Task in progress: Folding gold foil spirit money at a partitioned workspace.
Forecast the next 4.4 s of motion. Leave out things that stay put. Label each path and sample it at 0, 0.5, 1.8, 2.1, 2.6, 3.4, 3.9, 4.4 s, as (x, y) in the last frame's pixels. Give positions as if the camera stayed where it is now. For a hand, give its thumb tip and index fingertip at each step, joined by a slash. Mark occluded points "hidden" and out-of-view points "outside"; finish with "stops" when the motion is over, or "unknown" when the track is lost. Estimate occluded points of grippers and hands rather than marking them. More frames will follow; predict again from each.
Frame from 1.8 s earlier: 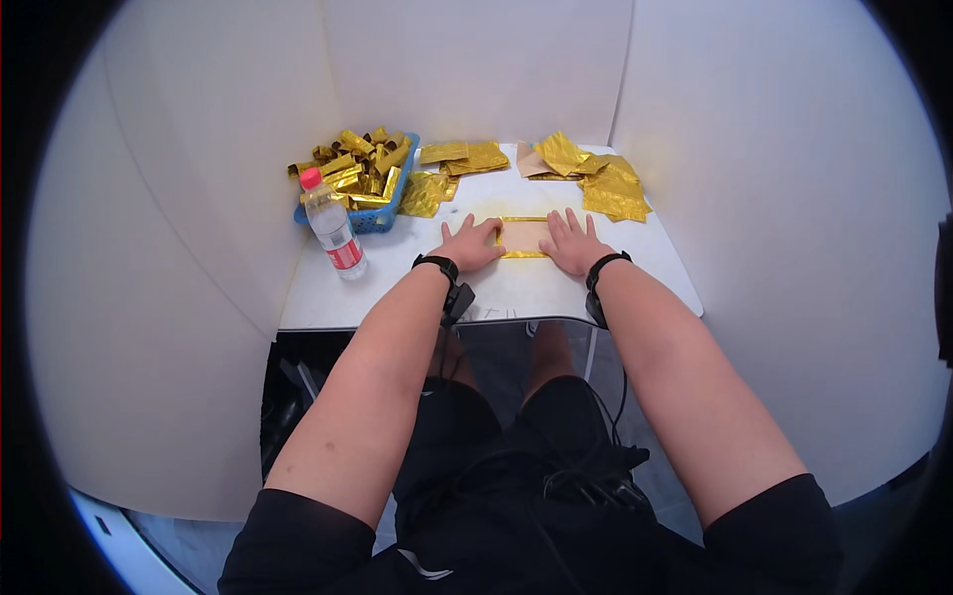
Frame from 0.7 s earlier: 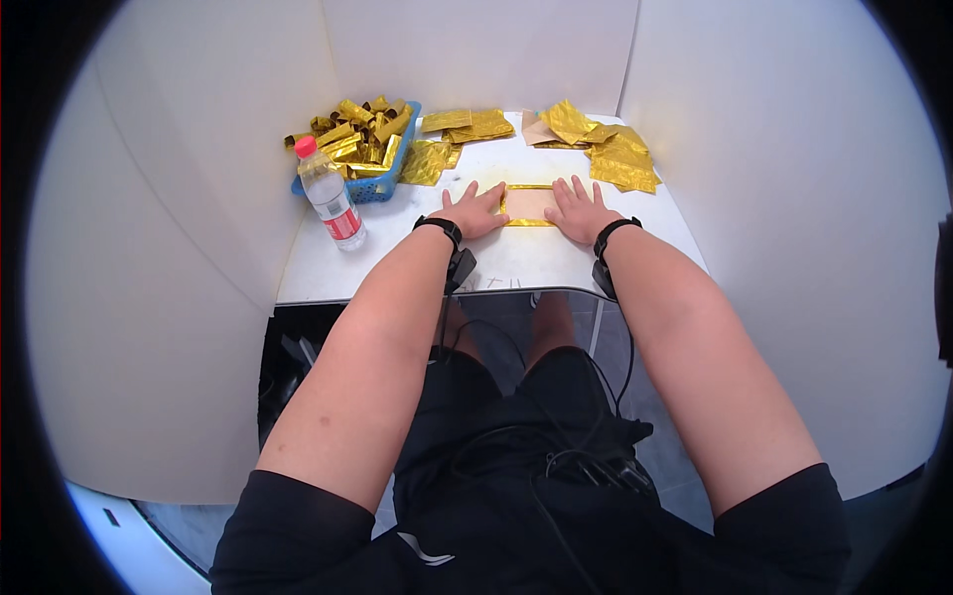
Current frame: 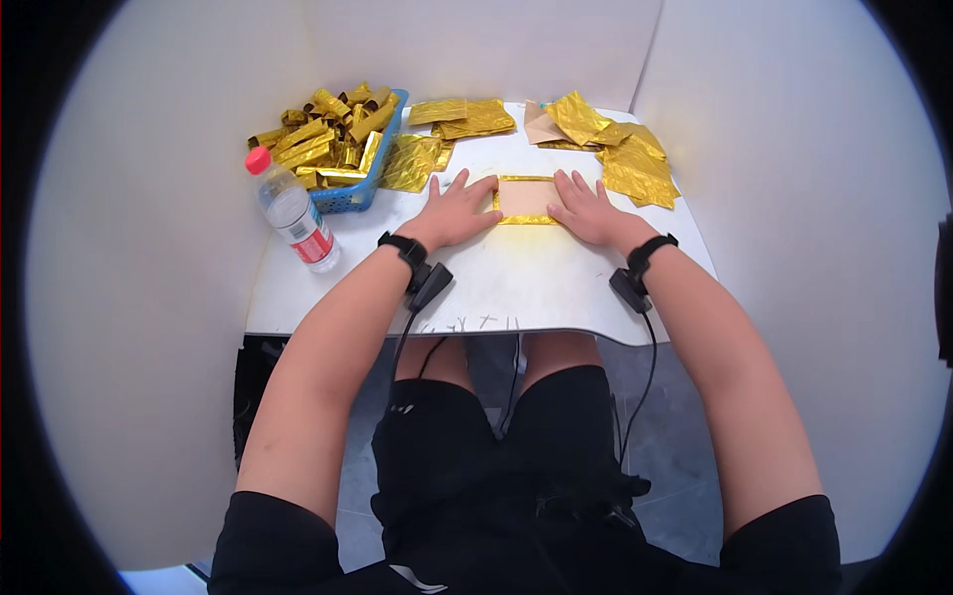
gold foil paper sheet: (526, 199) (537, 215) stops
left hand: (501, 216)/(495, 180) (501, 226)/(496, 182) (495, 230)/(487, 223) (495, 237)/(491, 228) (498, 224)/(494, 224) (498, 226)/(491, 224) (497, 220)/(486, 220) (495, 218)/(485, 219)
right hand: (554, 207)/(562, 173) (573, 221)/(569, 183) (580, 230)/(585, 220) (581, 235)/(584, 226) (581, 235)/(581, 226) (577, 227)/(582, 224) (570, 219)/(582, 224) (566, 217)/(578, 219)

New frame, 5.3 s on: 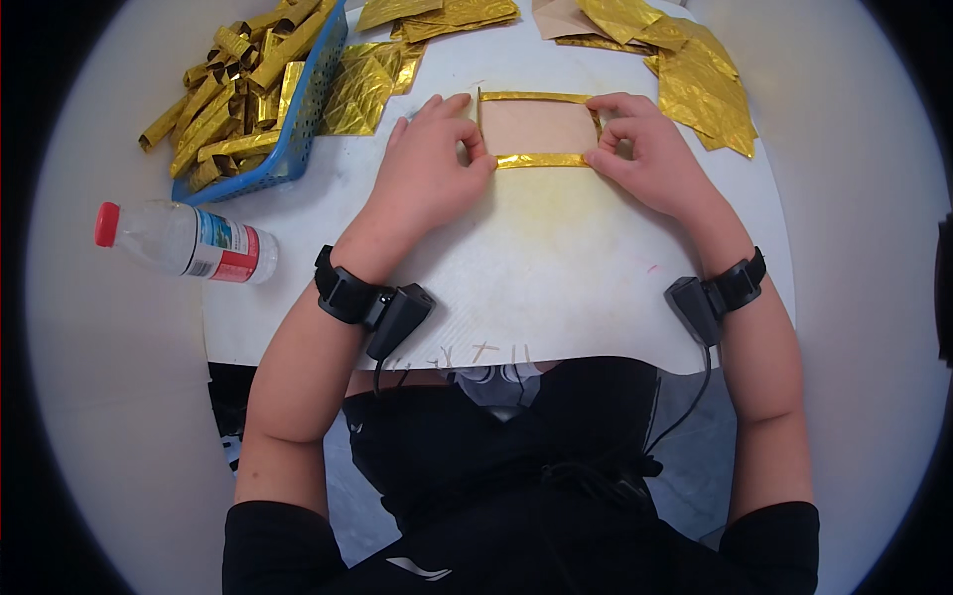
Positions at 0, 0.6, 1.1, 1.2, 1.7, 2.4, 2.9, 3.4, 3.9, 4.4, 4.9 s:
gold foil paper sheet: (539, 129) (540, 129) (539, 126) (541, 124) (534, 121) (550, 131) (559, 131) (559, 131) (562, 124) (565, 121) (579, 145)
left hand: (483, 161)/(466, 163) (483, 157)/(478, 142) (478, 139)/(477, 127) (479, 138)/(476, 122) (468, 129)/(471, 124) (512, 162)/(502, 125) (537, 179)/(499, 90) (552, 181)/(504, 90) (556, 181)/(510, 89) (553, 180)/(505, 87) (543, 192)/(517, 109)
right hand: (591, 156)/(615, 159) (590, 155)/(612, 154) (594, 163)/(599, 157) (596, 168)/(595, 159) (593, 192)/(576, 172) (578, 223)/(564, 199) (580, 223)/(541, 167) (582, 223)/(539, 138) (568, 188)/(532, 117) (565, 168)/(523, 87) (622, 115)/(599, 86)

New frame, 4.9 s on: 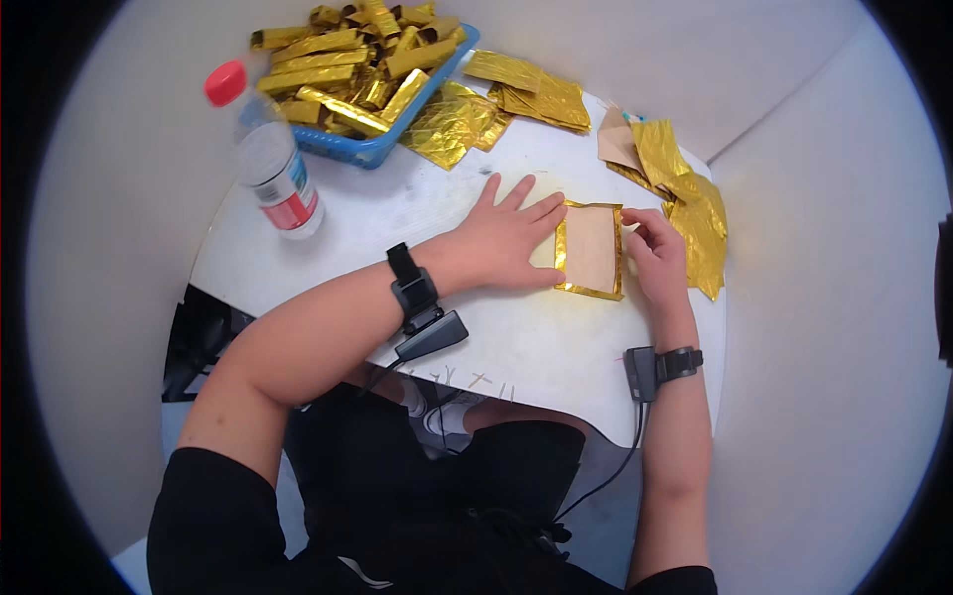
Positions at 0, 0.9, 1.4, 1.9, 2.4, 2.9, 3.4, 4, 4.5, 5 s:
gold foil paper sheet: (590, 250) (575, 258) (574, 266) (574, 259) (568, 229) stops
left hand: (551, 276)/(554, 204) (527, 279)/(552, 211) (529, 287)/(563, 236) (532, 242)/(540, 232) (524, 229)/(519, 211) (527, 234)/(515, 220) (522, 233)/(515, 218) (519, 232)/(512, 220) (516, 240)/(517, 230) (520, 244)/(519, 232)
right hand: (629, 238)/(621, 211) (605, 251)/(604, 231) (603, 256)/(603, 231) (623, 234)/(624, 224) (614, 254)/(618, 244) (619, 245)/(616, 244) (604, 267)/(617, 257) (602, 271)/(610, 264) (603, 279)/(602, 268) (599, 279)/(602, 267)

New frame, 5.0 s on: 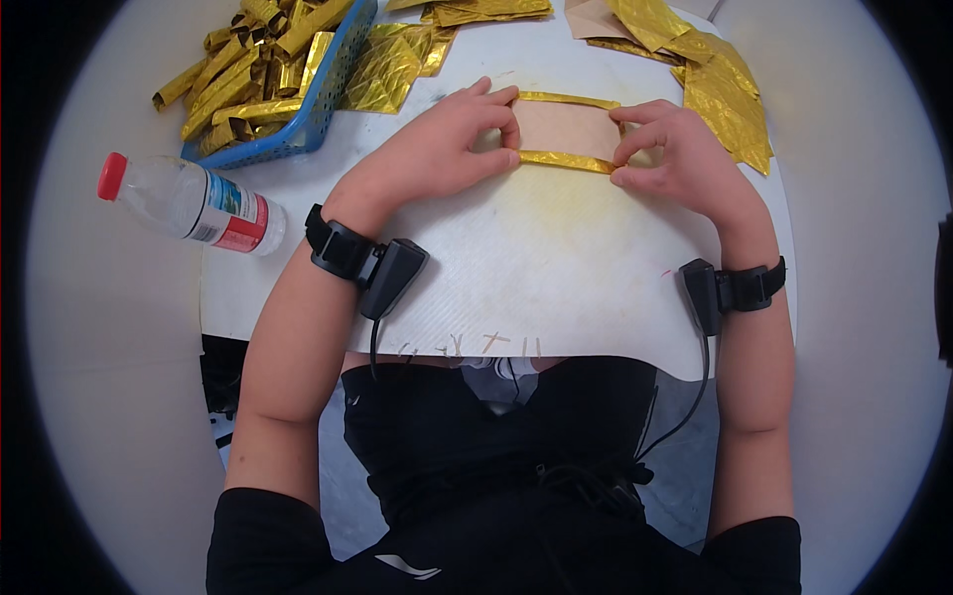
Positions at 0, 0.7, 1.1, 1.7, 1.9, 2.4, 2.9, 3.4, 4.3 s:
left hand: (511, 162)/(506, 148) (513, 156)/(503, 143) (505, 131)/(494, 128) (500, 125)/(500, 116) (500, 123)/(503, 111) (501, 117)/(503, 104) (506, 128)/(513, 113) (490, 119)/(500, 100) (515, 149)/(541, 129)
right hand: (622, 176)/(622, 160) (625, 161)/(625, 153) (623, 137)/(628, 136) (611, 125)/(609, 118) (611, 125)/(610, 117) (615, 128)/(618, 115) (616, 133)/(610, 121) (608, 115)/(603, 104) (607, 111)/(601, 103)

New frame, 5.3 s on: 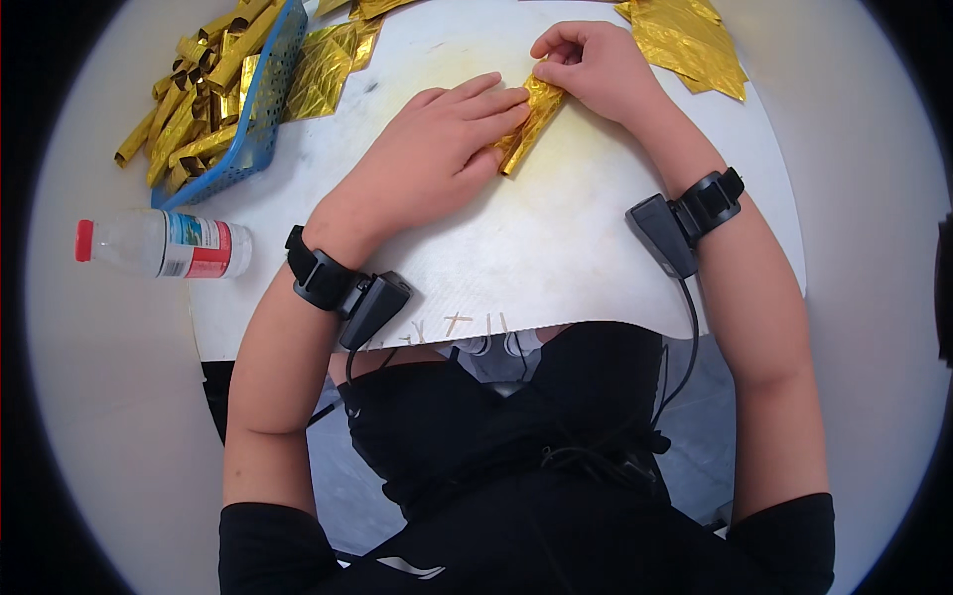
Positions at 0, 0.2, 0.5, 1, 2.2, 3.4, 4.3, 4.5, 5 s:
gold foil paper sheet: (526, 119) (523, 120) (526, 118) (526, 117) (504, 91) (499, 94) (507, 111) stops
left hand: (489, 152)/(521, 112) (497, 149)/(520, 109) (495, 153)/(511, 110) (509, 162)/(515, 108) (477, 123)/(489, 81) (480, 118)/(488, 82) unknown
right hand: (537, 69)/(539, 56) (532, 73)/(534, 50) (537, 83)/(533, 37) (561, 71)/(545, 29) (541, 105)/(520, 101) (568, 133)/(521, 134) (524, 132)/(524, 73) (518, 114)/(521, 55) (523, 97)/(524, 53)

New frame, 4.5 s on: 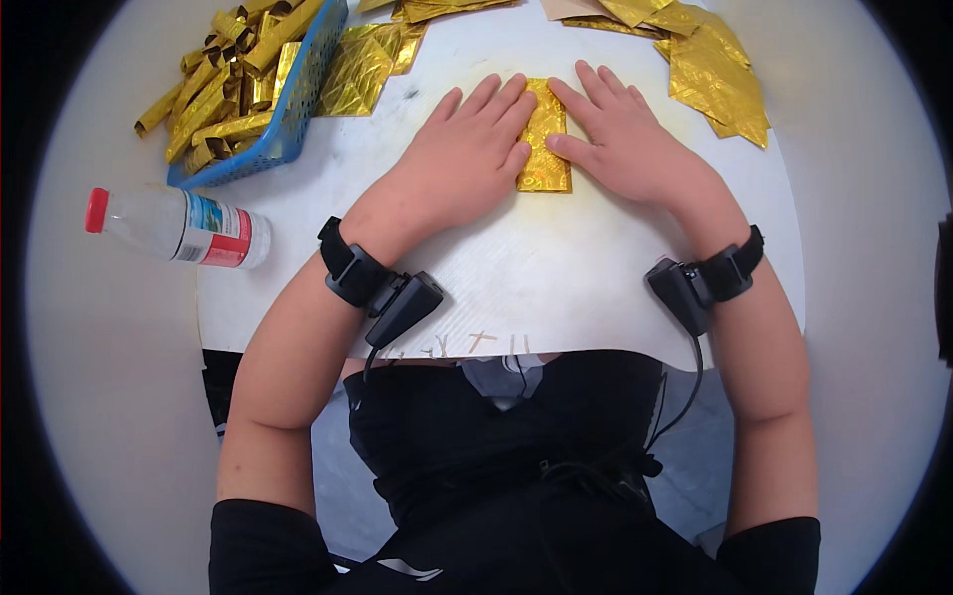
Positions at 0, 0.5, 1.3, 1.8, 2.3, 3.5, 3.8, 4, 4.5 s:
gold foil paper sheet: (543, 135) (541, 141) (539, 141) (532, 143) (536, 150) (569, 169) (565, 162) (568, 147) (569, 123)
left hand: (520, 144)/(526, 93) (516, 155)/(536, 104) (533, 141)/(543, 97) (519, 143)/(536, 80) (516, 152)/(544, 75) (533, 205)/(565, 150) (528, 197)/(561, 148) (527, 181)/(557, 136) (513, 153)/(539, 109)
right hand: (553, 138)/(560, 80) (559, 123)/(564, 79) (574, 83)/(561, 68) (569, 93)/(561, 72) (566, 95)/(560, 92) (581, 112)/(581, 112) (583, 107)/(584, 106) (586, 91)/(588, 92) (601, 67)/(595, 69)

